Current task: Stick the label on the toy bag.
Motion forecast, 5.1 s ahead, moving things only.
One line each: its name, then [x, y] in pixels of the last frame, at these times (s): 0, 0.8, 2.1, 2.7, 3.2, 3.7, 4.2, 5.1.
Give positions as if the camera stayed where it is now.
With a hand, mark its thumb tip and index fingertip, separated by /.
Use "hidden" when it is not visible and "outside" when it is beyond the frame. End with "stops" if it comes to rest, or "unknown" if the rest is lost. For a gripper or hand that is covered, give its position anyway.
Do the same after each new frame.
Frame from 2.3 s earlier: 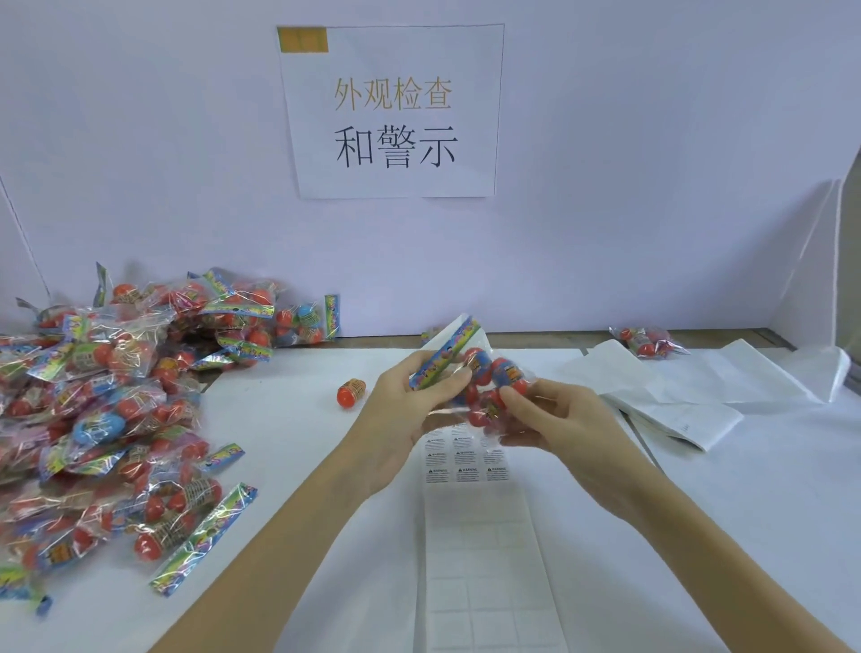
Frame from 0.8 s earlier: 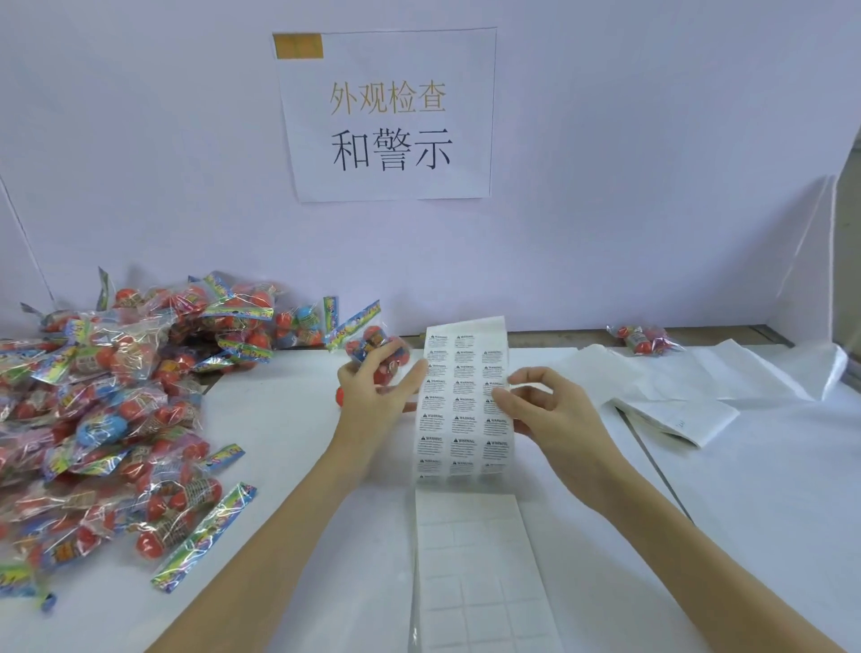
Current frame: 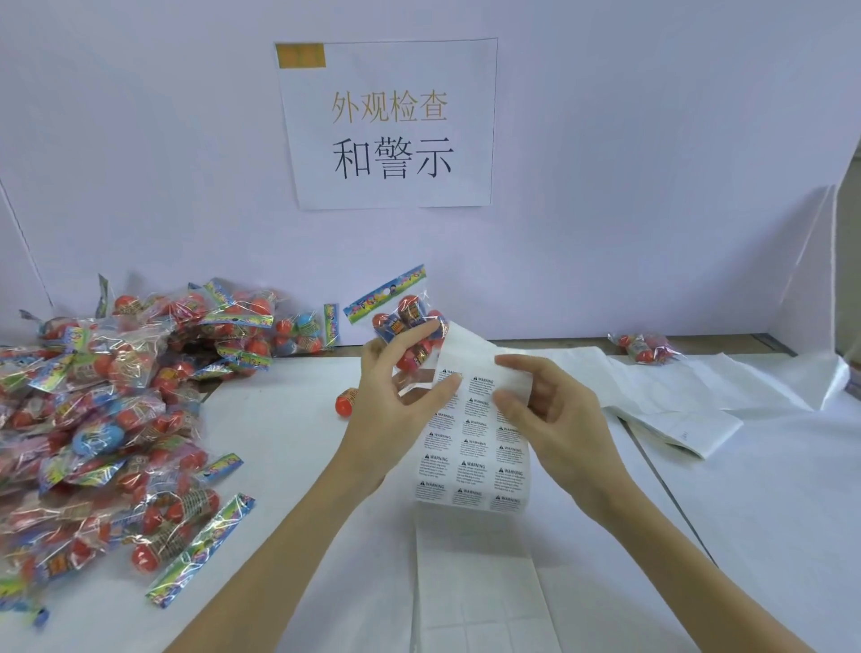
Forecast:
bag of red and blue toy eggs: [401, 320] [441, 345] [364, 302] [460, 359] [469, 366] [463, 368] [459, 379] [463, 368]
strip of white warning labels: [474, 447] [474, 458] [470, 469] stops
left hand: [456, 378]/[438, 323] [451, 391]/[452, 391] [385, 330]/[387, 303] [466, 396]/[458, 330] [484, 404]/[473, 342] [481, 394]/[464, 345] [454, 356]/[439, 334] [435, 338]/[444, 349]
right hand: [497, 396]/[496, 366] [491, 407]/[484, 411] [520, 378]/[513, 370] [497, 397]/[510, 358] [495, 399]/[509, 365] [491, 398]/[505, 365] [497, 393]/[494, 401] [479, 406]/[474, 404]

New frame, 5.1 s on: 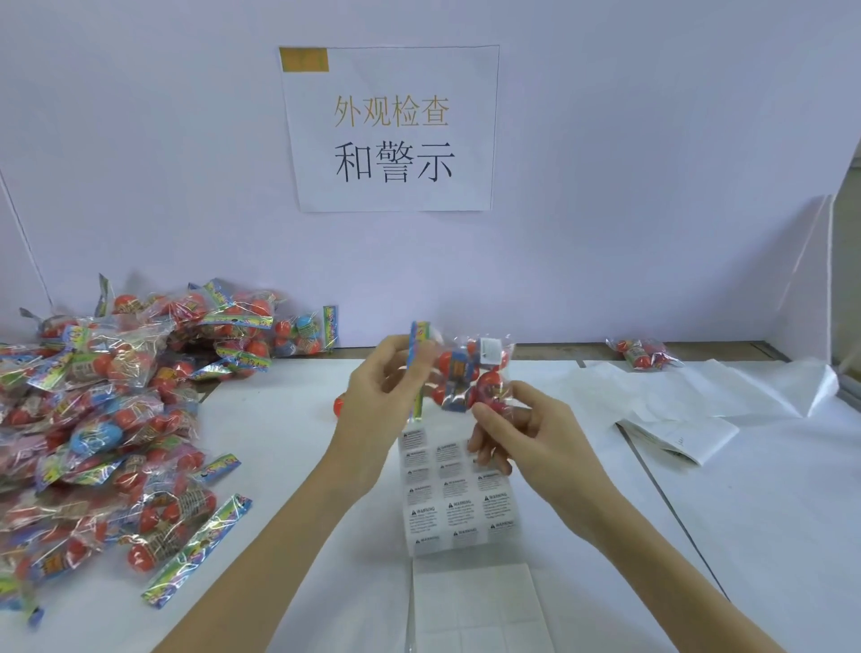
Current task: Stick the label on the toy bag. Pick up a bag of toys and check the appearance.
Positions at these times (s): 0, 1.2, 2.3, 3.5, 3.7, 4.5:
bag of red and blue toy eggs: [461, 372] [478, 419] hidden hidden hidden hidden
bag of red toy eggs: [643, 353] [643, 353] [631, 349] [486, 391] [483, 421] [483, 345]
left hand: [434, 342]/[442, 352] [393, 353]/[400, 360] [421, 407]/[423, 408] [465, 372]/[448, 344] [454, 369]/[461, 366] [462, 381]/[449, 342]
right hand: [477, 410]/[472, 407] [493, 399]/[497, 429] [620, 364]/[628, 347] [489, 378]/[477, 361] [483, 394]/[487, 383] [512, 365]/[509, 368]

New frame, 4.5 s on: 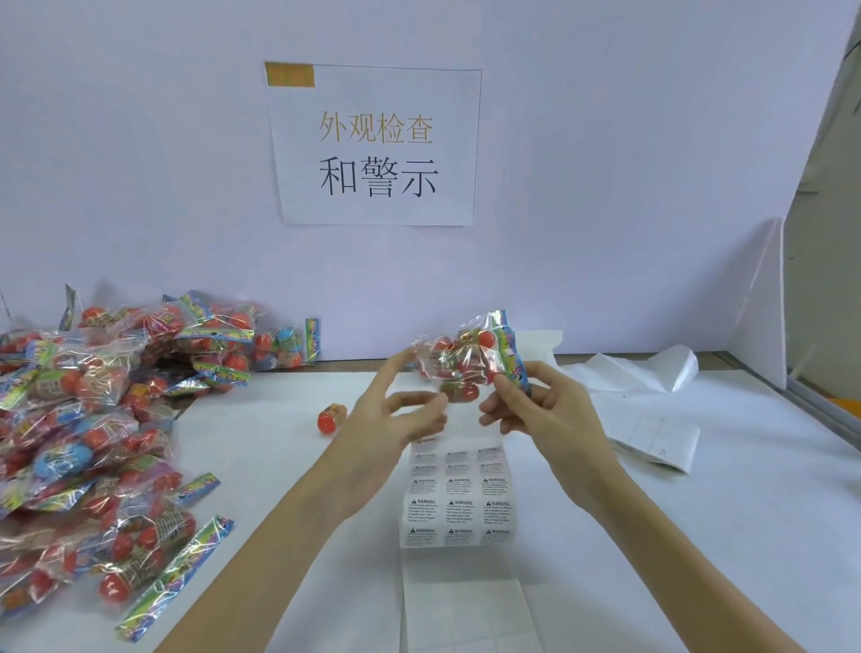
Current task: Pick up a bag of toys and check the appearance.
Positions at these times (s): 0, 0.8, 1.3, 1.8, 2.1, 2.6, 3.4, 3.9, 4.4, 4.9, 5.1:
bag of red toy eggs: [471, 358] [459, 354] [462, 359] [461, 389] [455, 404] [462, 406] [430, 400] [450, 382] [455, 398] [450, 410] [429, 400]
left hand: [451, 394]/[437, 355] [429, 380]/[424, 393] [432, 388]/[440, 398] [452, 395]/[457, 378] [429, 381]/[440, 385] [429, 386]/[440, 385] [406, 361]/[414, 371] [407, 383]/[425, 373] [433, 397]/[429, 368] [414, 370]/[425, 383] [390, 360]/[402, 380]
right hand: [498, 378]/[495, 381] [473, 396]/[469, 398] [499, 402]/[497, 403] [479, 395]/[480, 417] [485, 403]/[480, 432] [492, 372]/[464, 393] [460, 412]/[455, 428] [483, 402]/[474, 381] [502, 382]/[477, 361] [500, 372]/[475, 382] [467, 401]/[453, 403]

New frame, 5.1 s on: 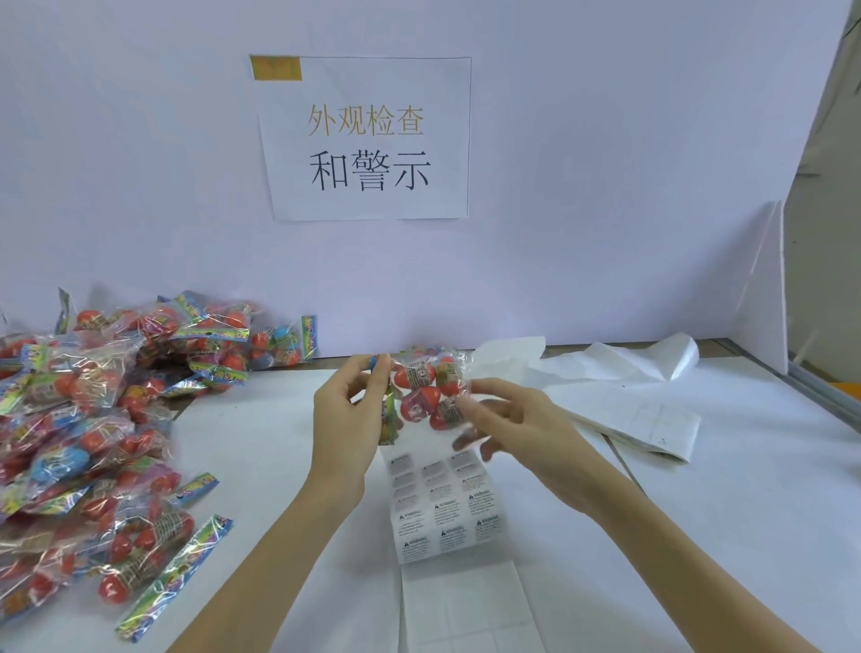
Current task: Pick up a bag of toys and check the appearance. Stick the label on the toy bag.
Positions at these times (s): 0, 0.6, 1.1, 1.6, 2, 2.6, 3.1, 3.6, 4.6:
bag of red toy eggs: [424, 394] [447, 361] [356, 358] [394, 362] [422, 384] [400, 398] [420, 408] [411, 414] [394, 407]
strip of white warning labels: [443, 501] [443, 501] [446, 468] [475, 444] [485, 464] [473, 479] [486, 465] [484, 475] [471, 485]
left hand: [385, 355]/[396, 375] [393, 345]/[401, 358] [349, 364]/[375, 355] [417, 376]/[428, 385] [445, 390]/[451, 392] [422, 378]/[431, 393] [455, 389]/[454, 402] [429, 372]/[441, 405] [408, 382]/[418, 408]
right hand: [462, 395]/[449, 397] [471, 402]/[471, 387] [452, 446]/[450, 379] [478, 408]/[461, 364] [455, 407]/[460, 388] [440, 436]/[444, 386] [476, 397]/[471, 392] [465, 409]/[450, 398] [439, 425]/[430, 418]

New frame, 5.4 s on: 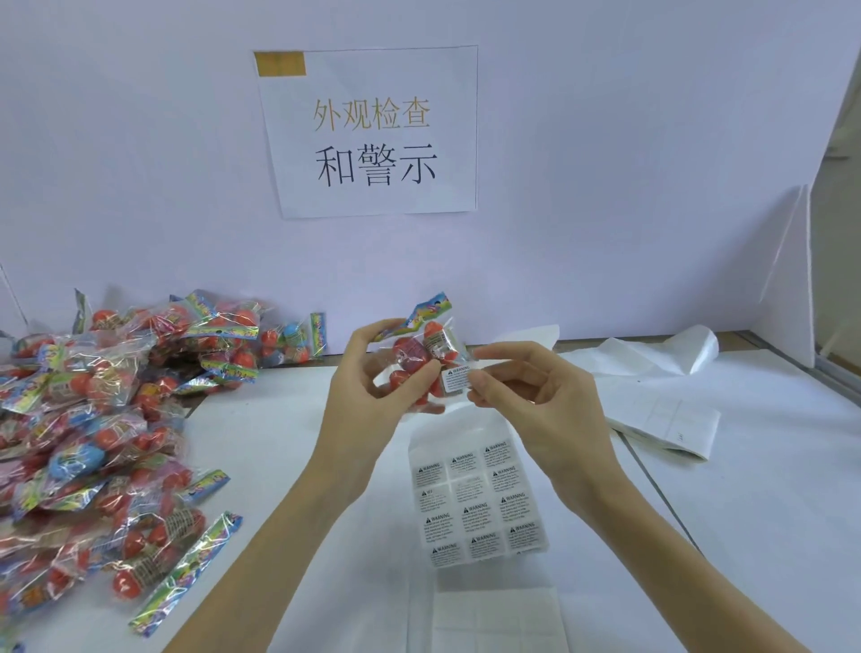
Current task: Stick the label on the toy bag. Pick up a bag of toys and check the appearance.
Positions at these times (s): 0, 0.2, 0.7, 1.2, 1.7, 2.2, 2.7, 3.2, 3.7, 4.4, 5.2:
bag of red and blue toy eggs: [165, 553] [165, 553] [165, 553] [165, 553] [165, 553] [198, 547] [292, 467] [408, 387] [463, 392] [453, 425] [466, 401]
bag of red and pink toy eggs: [165, 495] [165, 495] [165, 495] [165, 495] [165, 495] [183, 476] [201, 456] [222, 455] stops
left hand: [435, 366]/[405, 324] [439, 366]/[415, 329] [464, 386]/[420, 326] [351, 343]/[358, 348] [309, 441]/[280, 424] [224, 475]/[232, 438] [304, 408]/[305, 383] [383, 367]/[372, 357] [414, 380]/[422, 363] [399, 375]/[412, 394] [428, 401]/[434, 397]
right hand: [472, 374]/[476, 356] [471, 379]/[477, 362] [468, 377]/[467, 363] [652, 276]/[565, 278] [548, 339]/[524, 349] [538, 353]/[520, 359] [538, 357]/[519, 361] [423, 437]/[429, 381] [486, 378]/[468, 396] [471, 389]/[463, 397] [489, 374]/[480, 378]

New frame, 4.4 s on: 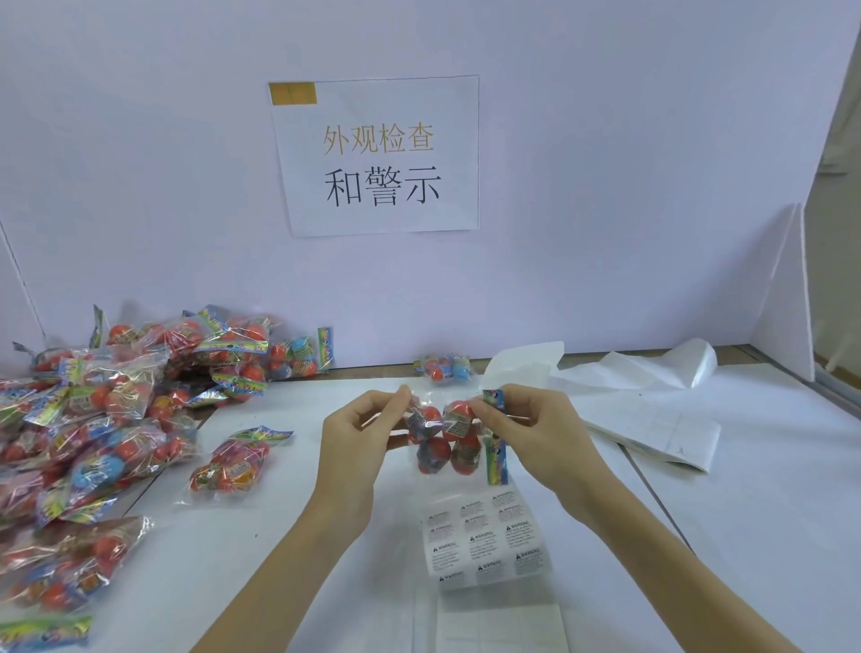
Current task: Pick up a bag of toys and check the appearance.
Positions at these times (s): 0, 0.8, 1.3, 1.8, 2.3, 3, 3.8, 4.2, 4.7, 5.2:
bag of red and blue toy eggs: [456, 436] [469, 412] [456, 404] [468, 429] [449, 444] [443, 382] [467, 460] [441, 433] [453, 442] [439, 432]
left hand: [405, 388]/[417, 407] [432, 413]/[438, 410] [416, 403]/[437, 407] [421, 389]/[439, 417] [412, 390]/[417, 414] [425, 413]/[419, 389] [424, 407]/[431, 419] [402, 388]/[404, 404] [422, 394]/[420, 376] [410, 389]/[407, 405]
right hand: [474, 402]/[466, 410] [491, 387]/[483, 391] [502, 380]/[482, 374] [487, 387]/[478, 402] [487, 381]/[454, 401] [491, 391]/[476, 365] [485, 407]/[484, 409] [493, 389]/[476, 395] [483, 420]/[446, 395] [484, 403]/[463, 402]

